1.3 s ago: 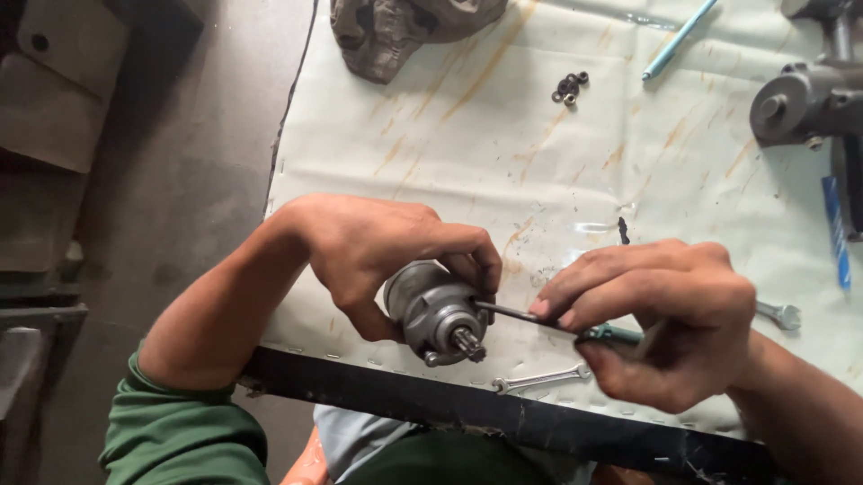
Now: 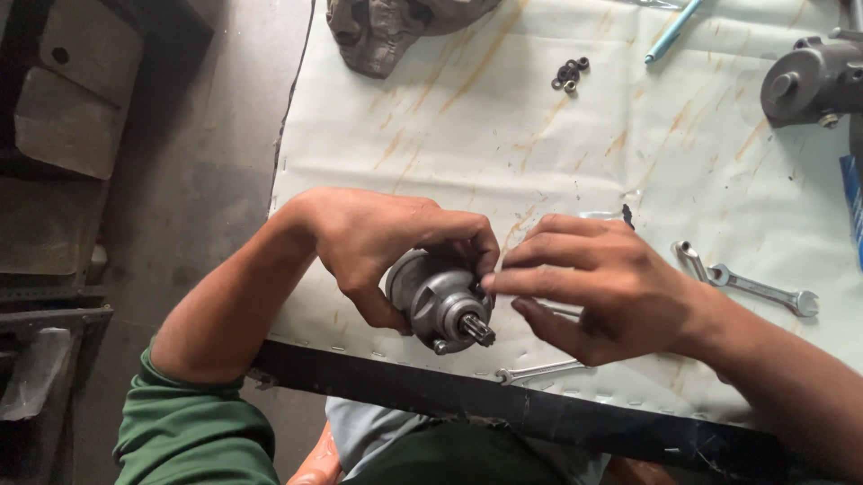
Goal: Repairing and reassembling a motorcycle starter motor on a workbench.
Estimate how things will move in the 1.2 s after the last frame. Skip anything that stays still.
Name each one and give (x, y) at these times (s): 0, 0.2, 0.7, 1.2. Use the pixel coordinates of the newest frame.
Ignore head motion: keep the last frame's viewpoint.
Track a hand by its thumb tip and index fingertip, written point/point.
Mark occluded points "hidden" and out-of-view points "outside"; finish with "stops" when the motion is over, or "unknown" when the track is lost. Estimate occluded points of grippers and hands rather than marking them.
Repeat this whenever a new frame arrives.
metal starter motor: (440, 299) (430, 303) (479, 239) (509, 247)
left hand: (397, 335)/(487, 272) (396, 340)/(491, 287) (506, 222)/(457, 199) (464, 293)/(478, 201)
right hand: (518, 308)/(484, 289) (525, 305)/(499, 271) (518, 326)/(517, 181) (524, 321)/(523, 180)

